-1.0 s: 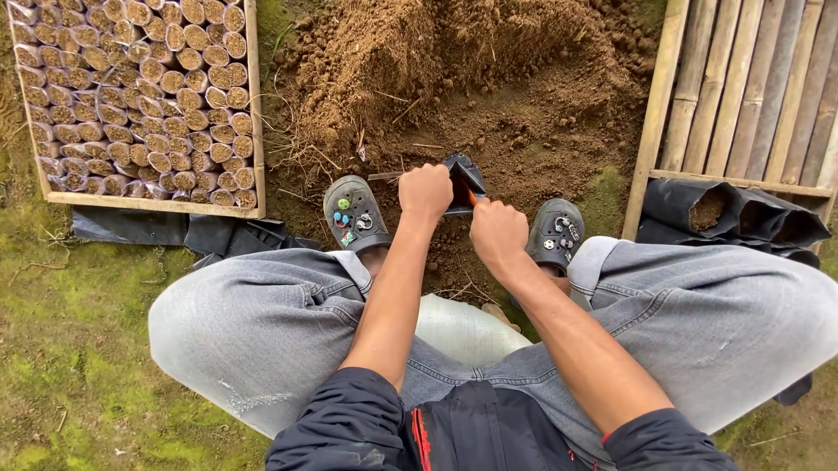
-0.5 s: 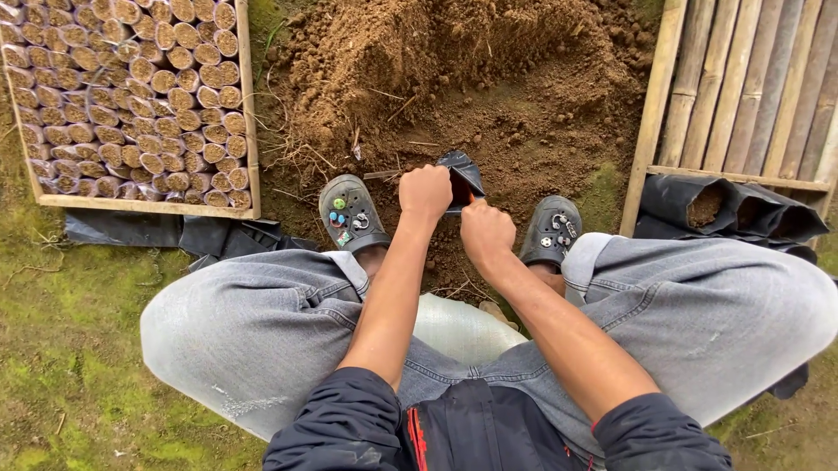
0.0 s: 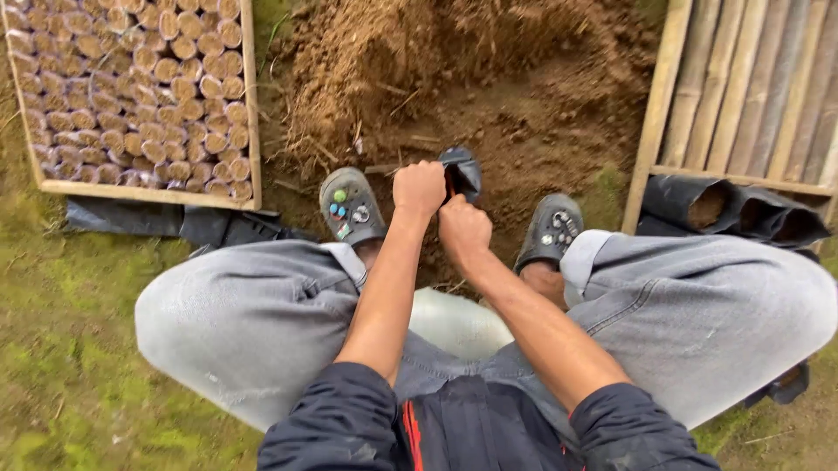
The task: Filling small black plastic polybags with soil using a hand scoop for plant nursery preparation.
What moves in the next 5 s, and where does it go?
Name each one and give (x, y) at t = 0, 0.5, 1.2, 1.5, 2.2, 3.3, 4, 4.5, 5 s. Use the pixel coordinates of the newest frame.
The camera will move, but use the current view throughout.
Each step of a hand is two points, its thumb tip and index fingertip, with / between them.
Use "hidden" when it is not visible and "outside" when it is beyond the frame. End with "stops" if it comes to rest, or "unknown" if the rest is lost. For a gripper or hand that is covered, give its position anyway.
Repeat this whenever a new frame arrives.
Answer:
orange plastic scoop: (449, 188) (480, 195) (469, 187) (467, 187) (488, 189) (469, 194) (483, 201) (492, 182) (474, 151)
left hand: (433, 177)/(431, 186) (437, 166)/(434, 180) (439, 170)/(436, 179) (437, 169)/(433, 179) (436, 161)/(436, 170) (439, 162)/(437, 166) (446, 176)/(440, 180) (442, 174)/(437, 184) (440, 192)/(430, 195)
right hand: (454, 210)/(458, 214) (485, 197)/(493, 208) (476, 206)/(480, 208) (471, 206)/(475, 211) (496, 194)/(492, 190) (482, 209)/(476, 202) (493, 204)/(495, 213) (510, 184)/(518, 193) (463, 190)/(498, 177)

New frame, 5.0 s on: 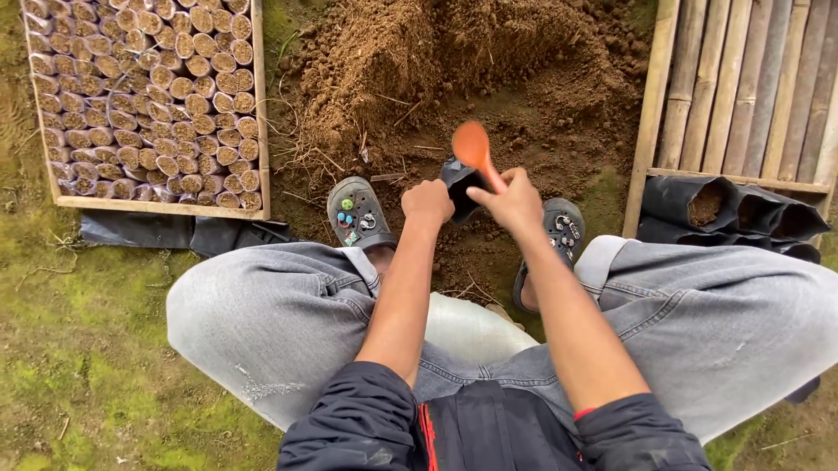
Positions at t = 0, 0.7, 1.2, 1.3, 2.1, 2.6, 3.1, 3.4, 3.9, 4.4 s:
black plastic polybag: (460, 187) (469, 170) (477, 165) (477, 165) (454, 181) (450, 181) (446, 186) stops
orange plastic scoop: (479, 156) (515, 123) (601, 135) (594, 123) (516, 113) (488, 132) (496, 153) (482, 181) (487, 163) (576, 145)
left hand: (446, 199)/(436, 201) (455, 173)/(442, 188) (474, 154)/(444, 164) (477, 197)/(453, 191) (463, 247)/(449, 238) (439, 226)/(435, 226) (446, 221)/(441, 217) (453, 245)/(444, 238) (445, 247)/(440, 235) (444, 252)/(433, 246)
right hand: (470, 192)/(502, 180) (532, 157)/(508, 173) (574, 160)/(587, 156) (567, 154)/(580, 146) (517, 145)/(503, 142) (509, 156)/(498, 158) (530, 174)/(517, 175) (516, 193)/(506, 199) (517, 191)/(511, 173) (544, 179)/(563, 164)

